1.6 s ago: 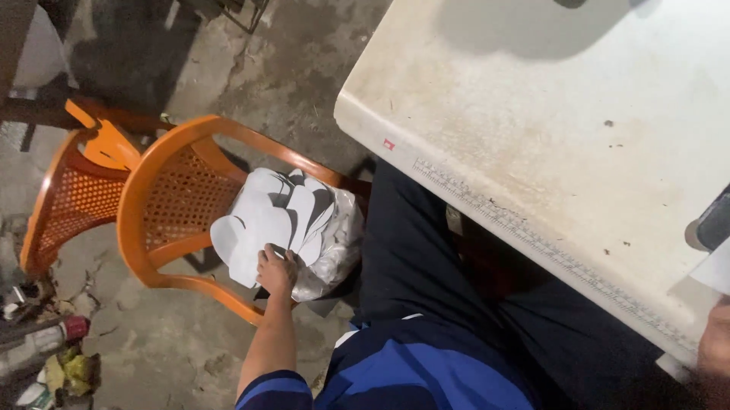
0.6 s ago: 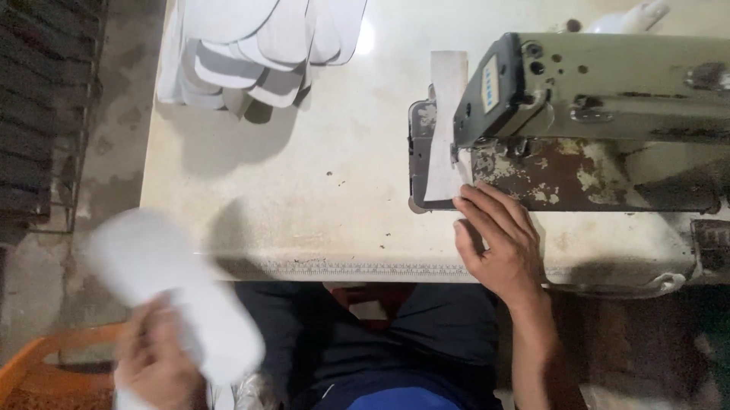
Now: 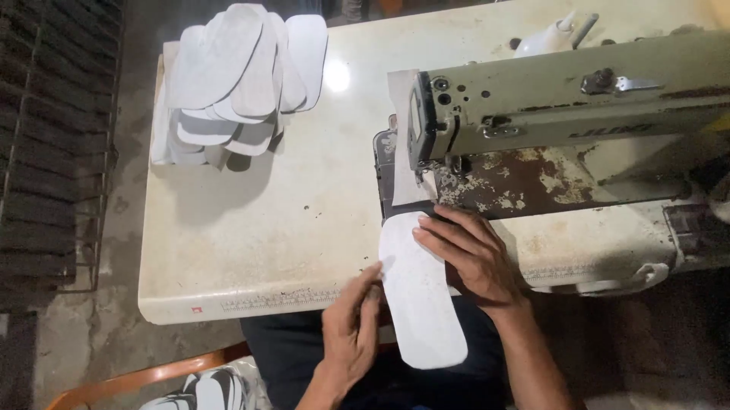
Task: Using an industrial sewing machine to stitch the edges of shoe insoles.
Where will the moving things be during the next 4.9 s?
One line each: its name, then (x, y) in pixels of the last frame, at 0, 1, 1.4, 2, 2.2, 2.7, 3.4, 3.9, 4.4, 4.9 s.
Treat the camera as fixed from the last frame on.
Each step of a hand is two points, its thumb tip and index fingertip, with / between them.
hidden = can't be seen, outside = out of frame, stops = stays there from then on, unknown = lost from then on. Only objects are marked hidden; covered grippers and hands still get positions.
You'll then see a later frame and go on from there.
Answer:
white shoe insole: (420, 289) (410, 259) (407, 248) (401, 245) (398, 238) (397, 222) (396, 202) (393, 199) (394, 185) (393, 173)
off-white insole with beige edge: (403, 137) (403, 137) (403, 137) (393, 103) (393, 92) (359, 76) (212, 58) stops
left hand: (373, 292)/(380, 267) (377, 249)/(398, 228) (374, 240)/(398, 221) (394, 154)/(396, 135) (397, 126)/(391, 122) (341, 102)/(347, 91) (387, 237)/(380, 172) (411, 253)/(393, 190) (408, 237)/(392, 173) (405, 214)/(393, 157)
right hand: (433, 246)/(416, 233) (435, 251)/(420, 226) (433, 245)/(414, 225) (426, 256)/(414, 223) (423, 257)/(412, 222) (425, 252)/(411, 221) (430, 243)/(415, 214) (421, 239)/(418, 213) (421, 240)/(421, 217) (424, 242)/(423, 222)

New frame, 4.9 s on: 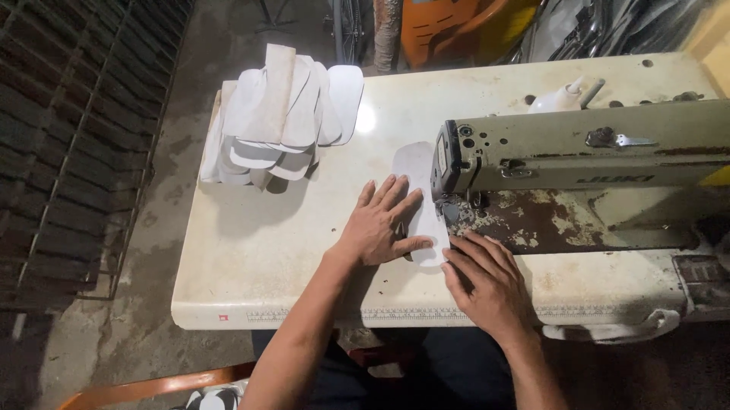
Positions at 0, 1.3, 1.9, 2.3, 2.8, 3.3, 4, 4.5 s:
white shoe insole: (421, 204) (415, 176) (404, 171) (385, 189) (387, 231) (420, 253) (422, 235) (422, 221)
left hand: (429, 242)/(420, 190) (426, 207)/(429, 174) (423, 206)/(418, 176) (416, 219)/(401, 191) (406, 264)/(395, 233) (434, 331)/(417, 286) (414, 303)/(420, 286) (420, 288)/(424, 267)
right hand: (446, 269)/(447, 250) (427, 271)/(438, 236) (428, 270)/(437, 232) (428, 271)/(436, 234) (429, 271)/(440, 236) (438, 269)/(444, 236) stops

